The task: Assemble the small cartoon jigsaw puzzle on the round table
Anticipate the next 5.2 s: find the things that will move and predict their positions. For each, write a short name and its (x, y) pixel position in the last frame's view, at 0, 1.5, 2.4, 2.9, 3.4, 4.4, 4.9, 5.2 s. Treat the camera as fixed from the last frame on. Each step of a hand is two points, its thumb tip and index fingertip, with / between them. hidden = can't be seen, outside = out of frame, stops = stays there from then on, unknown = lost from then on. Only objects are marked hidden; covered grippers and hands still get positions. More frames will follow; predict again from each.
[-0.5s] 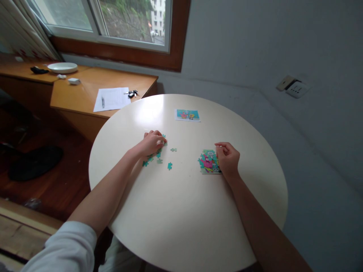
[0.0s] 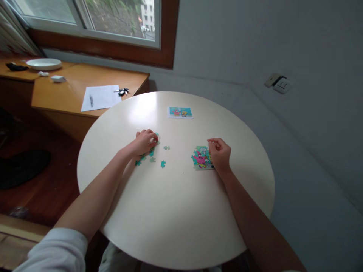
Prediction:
partly assembled cartoon puzzle: (202, 158) (202, 158) (202, 158) (202, 158) (202, 158) (203, 157) (193, 145) (193, 145)
pale green jigsaw piece: (154, 141) (160, 134) (164, 137) (175, 143) (184, 153) (212, 138) (207, 144) (207, 146)
left hand: (156, 143)/(157, 142) (161, 136)/(159, 132) (166, 139)/(165, 138) (174, 145)/(173, 142) (181, 155)/(185, 149) (195, 186)/(201, 171) (188, 170)/(191, 158) (188, 170)/(190, 158)
right hand: (209, 143)/(207, 143) (223, 138)/(221, 138) (214, 141)/(212, 141) (201, 146)/(198, 146) (186, 153)/(184, 154) (214, 137)/(214, 143) (208, 142)/(208, 147) (209, 144)/(208, 149)

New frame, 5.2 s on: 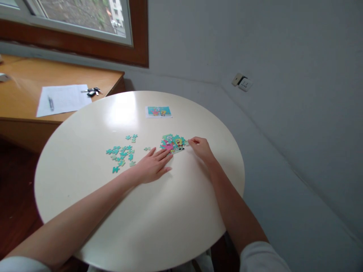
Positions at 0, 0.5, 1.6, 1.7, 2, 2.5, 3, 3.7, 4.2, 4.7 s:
right hand: (188, 141)/(188, 145) (187, 144)/(187, 148) (186, 145)/(187, 149) (186, 145)/(188, 149) (186, 145)/(187, 149) (186, 145)/(188, 149) (184, 146)/(185, 146) (189, 145)/(185, 146) (189, 144)/(184, 145) (180, 146)/(175, 145)

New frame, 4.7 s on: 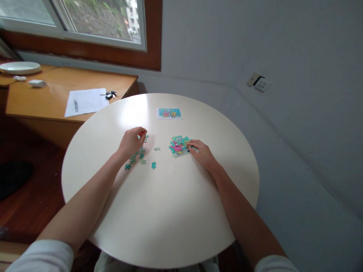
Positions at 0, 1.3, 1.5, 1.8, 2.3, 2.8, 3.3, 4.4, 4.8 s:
pale green jigsaw piece: (157, 149) (157, 149) (157, 149) (157, 148) (158, 146) (159, 146) (162, 146) stops
left hand: (146, 134)/(148, 134) (156, 147)/(155, 145) (158, 151)/(158, 149) (157, 150)/(158, 151) (156, 150)/(158, 151) (157, 149)/(160, 150) (158, 146)/(161, 147) (159, 147)/(163, 146) (163, 147)/(162, 146)
right hand: (190, 148)/(184, 146) (191, 148)/(187, 143) (191, 148)/(187, 143) (191, 148)/(187, 143) (191, 148)/(187, 143) (191, 149)/(187, 143) (191, 148)/(187, 143) (194, 145)/(191, 139) (200, 141)/(196, 137)

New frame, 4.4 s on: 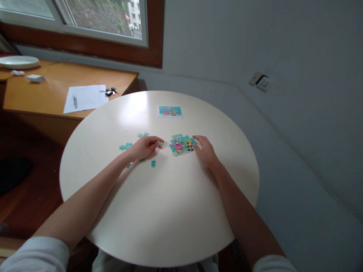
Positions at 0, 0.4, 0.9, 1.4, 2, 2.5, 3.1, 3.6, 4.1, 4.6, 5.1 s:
pale green jigsaw piece: (164, 144) (164, 144) (172, 150) (174, 153) (196, 139) (197, 146) (197, 147) (197, 148) (196, 148) (197, 147) hidden
left hand: (159, 145)/(163, 144) (163, 145)/(162, 144) (171, 153)/(168, 151) (172, 156)/(174, 153) (168, 150)/(170, 151) (168, 154)/(173, 153) (168, 158)/(174, 155) (168, 158)/(174, 155) (167, 158)/(174, 155) (168, 154)/(172, 154) (158, 145)/(162, 145)
right hand: (195, 144)/(191, 137) (200, 140)/(196, 135) (179, 152)/(176, 145) (175, 156)/(173, 150) (197, 141)/(196, 140) (198, 146)/(198, 147) (198, 147)/(199, 148) (199, 147)/(200, 149) (197, 146)/(199, 149) (201, 143)/(196, 139) (200, 145)/(194, 144)

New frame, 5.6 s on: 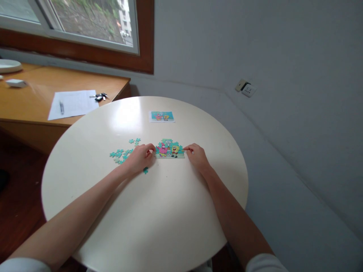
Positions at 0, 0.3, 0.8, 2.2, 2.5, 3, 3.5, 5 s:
left hand: (152, 153)/(155, 152) (151, 153)/(155, 154) (149, 155)/(156, 156) (149, 154)/(155, 156) (131, 139)/(136, 139) (120, 138)/(125, 138) (121, 141)/(126, 142) (116, 140)/(121, 140)

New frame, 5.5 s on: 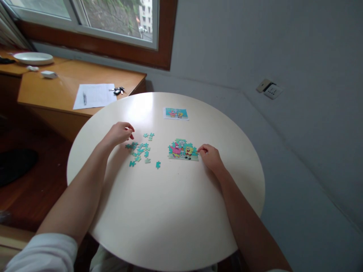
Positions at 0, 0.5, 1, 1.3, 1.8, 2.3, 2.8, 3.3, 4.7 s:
left hand: (131, 134)/(135, 134) (132, 134)/(137, 135) (134, 134)/(138, 135) (134, 134)/(139, 135) (134, 134)/(139, 135) (133, 132)/(137, 132) (139, 135)/(138, 137) (146, 148)/(143, 153) (159, 168)/(162, 170)

